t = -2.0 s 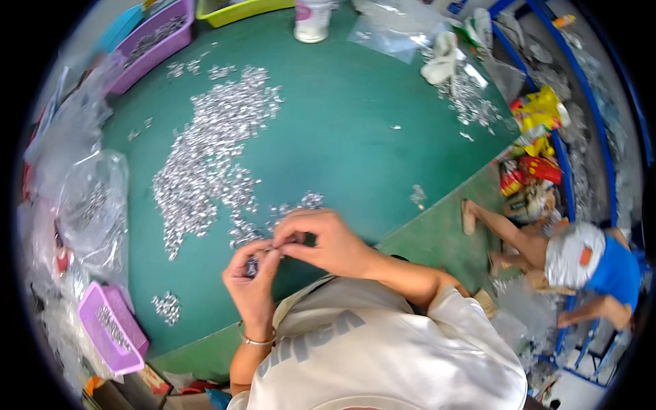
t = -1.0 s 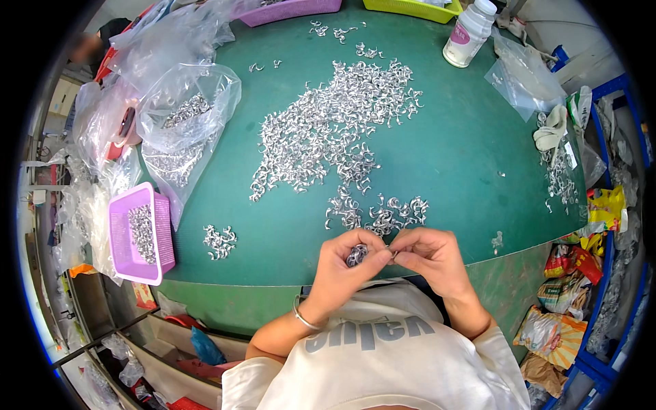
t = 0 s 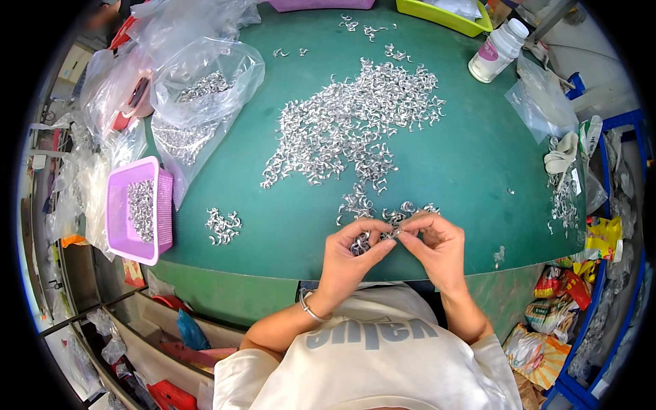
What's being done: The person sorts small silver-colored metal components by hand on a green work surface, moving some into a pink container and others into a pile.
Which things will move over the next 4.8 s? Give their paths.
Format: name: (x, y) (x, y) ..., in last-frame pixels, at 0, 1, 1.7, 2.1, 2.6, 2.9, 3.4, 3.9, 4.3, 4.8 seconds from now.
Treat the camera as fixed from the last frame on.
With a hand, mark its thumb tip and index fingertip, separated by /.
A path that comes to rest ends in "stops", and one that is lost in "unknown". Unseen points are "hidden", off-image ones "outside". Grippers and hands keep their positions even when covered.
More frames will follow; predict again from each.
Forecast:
handful of small silver metal components: (360, 244) (363, 263) (355, 244) (353, 239) (352, 248) (354, 245) (354, 246) (342, 237) (236, 233) (260, 239)
small curved silver metal piece: hidden hidden (385, 176) (385, 224) (390, 237) (386, 242) hidden hidden hidden hidden
left hand: (388, 243)/(388, 231) (374, 242)/(379, 253) (376, 236)/(387, 231) (381, 234)/(381, 220) (384, 246)/(381, 238) (379, 246)/(376, 242) (358, 222)/(369, 228) (369, 230)/(367, 225) (250, 213)/(247, 216) (247, 215)/(264, 209)
right hand: (400, 236)/(403, 228) (378, 204)/(370, 187) (390, 177)/(389, 172) (389, 225)/(387, 221) (394, 239)/(389, 228) (391, 240)/(386, 232) (371, 167)/(367, 163) (375, 228)/(373, 221) (384, 230)/(386, 220) (384, 192)/(384, 180)

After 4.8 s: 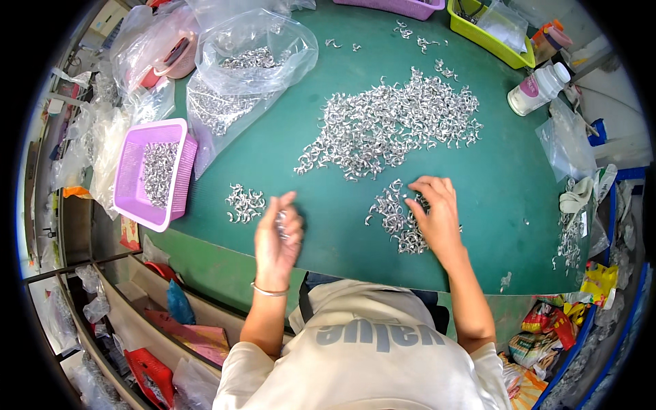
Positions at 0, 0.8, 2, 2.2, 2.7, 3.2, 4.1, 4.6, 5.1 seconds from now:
handful of small silver metal components: (282, 224) (359, 237) (367, 241) (366, 248) (369, 251) (372, 264) (367, 245) (364, 236) (369, 246)
small curved silver metal piece: hidden hidden (399, 236) (402, 241) (404, 252) (403, 248) hidden hidden hidden
small curved silver metal piece: hidden hidden hidden hidden hidden hidden hidden (398, 229) (405, 242)
left hand: (273, 197)/(291, 195) (373, 231)/(376, 221) (396, 242)/(397, 230) (396, 246)/(397, 239) (398, 250)/(396, 248) (394, 243)/(402, 250) (381, 227)/(394, 235) (387, 232)/(393, 224) (394, 242)/(400, 236)
right hand: (412, 200)/(415, 188) (393, 250)/(393, 219) (405, 242)/(405, 235) (406, 247)/(406, 239) (404, 258)/(404, 246) (405, 255)/(405, 242) (414, 203)/(417, 197) (406, 235)/(407, 227) (407, 249)/(410, 238)

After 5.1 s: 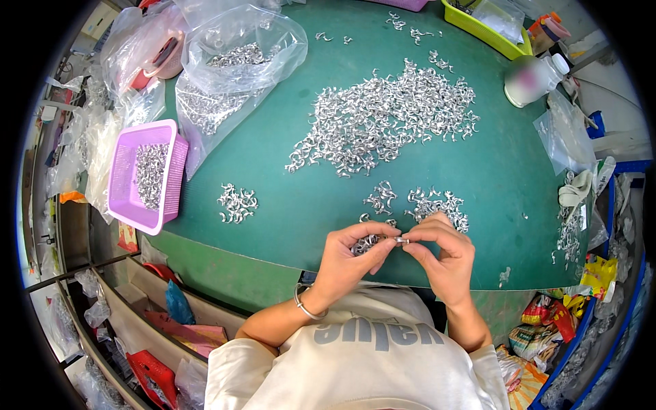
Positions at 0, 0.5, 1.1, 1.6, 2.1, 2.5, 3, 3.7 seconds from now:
small curved silver metal piece: (401, 240) (401, 243) (374, 241) hidden hidden hidden hidden hidden
small curved silver metal piece: hidden hidden (418, 216) (405, 222) (401, 247) (402, 243) (398, 248) hidden
left hand: (390, 240)/(396, 234) (391, 246)/(396, 237) (366, 230)/(378, 236) (383, 233)/(385, 232) (395, 255)/(396, 242) (391, 246)/(395, 242) (388, 244)/(392, 247) (372, 222)/(385, 237)
right hand: (403, 247)/(406, 236) (405, 245)/(409, 241) (426, 222)/(427, 212) (408, 226)/(408, 219) (402, 252)/(403, 241) (402, 251)/(405, 236) (400, 250)/(404, 242) (402, 235)/(403, 230)

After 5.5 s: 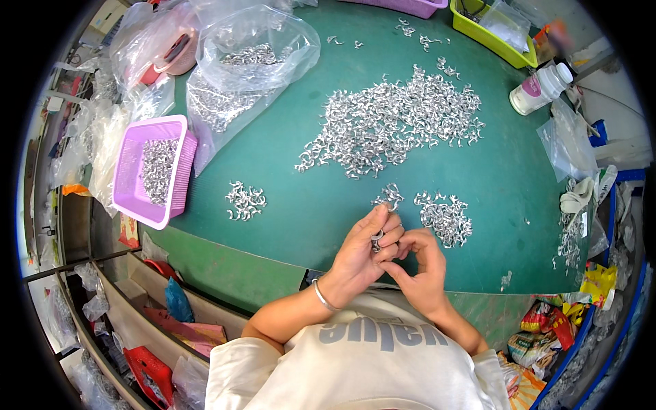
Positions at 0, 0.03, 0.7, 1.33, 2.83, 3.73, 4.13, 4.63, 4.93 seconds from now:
handful of small silver metal components: (377, 241) (376, 240) (372, 226) (292, 225) hidden hidden hidden hidden hidden
pile of small silver metal components: hidden hidden (340, 157) (340, 157) (371, 140) (408, 192) (409, 210) stops
left hand: (378, 206)/(388, 218) (377, 206)/(388, 217) (370, 200)/(384, 207) (287, 200)/(297, 199) (376, 163)/(372, 120) (397, 188)/(407, 164) (374, 178)/(383, 158) (390, 198)/(405, 178) (374, 200)/(384, 177)
right hand: (386, 258)/(404, 237) (384, 259)/(401, 241) (399, 247)/(403, 239) (395, 242)/(395, 239) (410, 243)/(436, 198) (407, 204)/(412, 164) (442, 174)/(449, 150) (410, 198)/(413, 164) (420, 192)/(419, 165)

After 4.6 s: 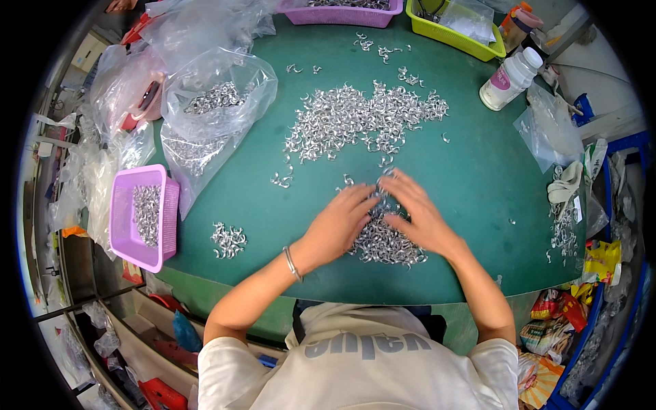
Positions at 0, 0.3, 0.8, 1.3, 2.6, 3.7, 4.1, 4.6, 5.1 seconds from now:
pile of small silver metal components: (385, 236) (381, 235) (379, 233) (382, 241) (385, 232) (388, 233) (377, 225) stops
small curved silver metal piece: hidden hidden hidden hidden hidden hidden (442, 235) (435, 231) (412, 241)
left hand: (365, 220)/(377, 199) (348, 225)/(355, 201) (350, 196)/(360, 178) (369, 218)/(385, 194) (369, 193)/(374, 171) (366, 223)/(370, 201) (392, 262)/(405, 236) (391, 255)/(402, 236) (401, 251)/(409, 237)
right hand: (384, 218)/(384, 184) (393, 212)/(389, 185) (392, 219)/(382, 201) (387, 238)/(381, 212) (402, 193)/(398, 176) (400, 204)/(400, 200) (451, 238)/(452, 224) (438, 239)/(441, 235) (416, 244)/(415, 237)

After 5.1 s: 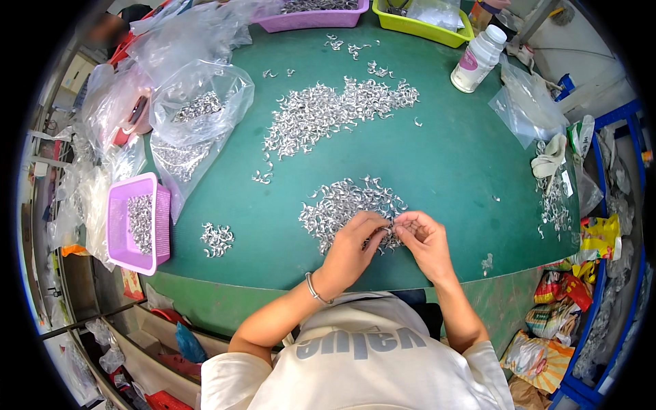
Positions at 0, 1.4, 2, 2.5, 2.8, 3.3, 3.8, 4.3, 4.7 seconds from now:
small curved silver metal piece: (392, 225) (386, 237) (389, 254) (366, 255) hidden hidden hidden hidden hidden
small curved silver metal piece: hidden hidden hidden hidden (405, 208) (389, 242) (387, 258) hidden hidden
small curved silver metal piece: hidden hidden hidden hidden hidden hidden hidden (406, 205) (391, 242)
left hand: (382, 235)/(387, 221) (378, 243)/(380, 231) (378, 264)/(383, 250) (359, 248)/(363, 256) (357, 245)/(363, 251) (384, 250)/(386, 235) (380, 256)/(381, 256) (365, 236)/(373, 239) (382, 252)/(386, 238)
right hand: (397, 228)/(395, 221) (388, 243)/(390, 232) (390, 258)/(395, 249) (400, 241)/(401, 234) (410, 210)/(413, 205) (397, 247)/(396, 242) (392, 259)/(391, 250) (411, 206)/(412, 201) (396, 247)/(397, 239)

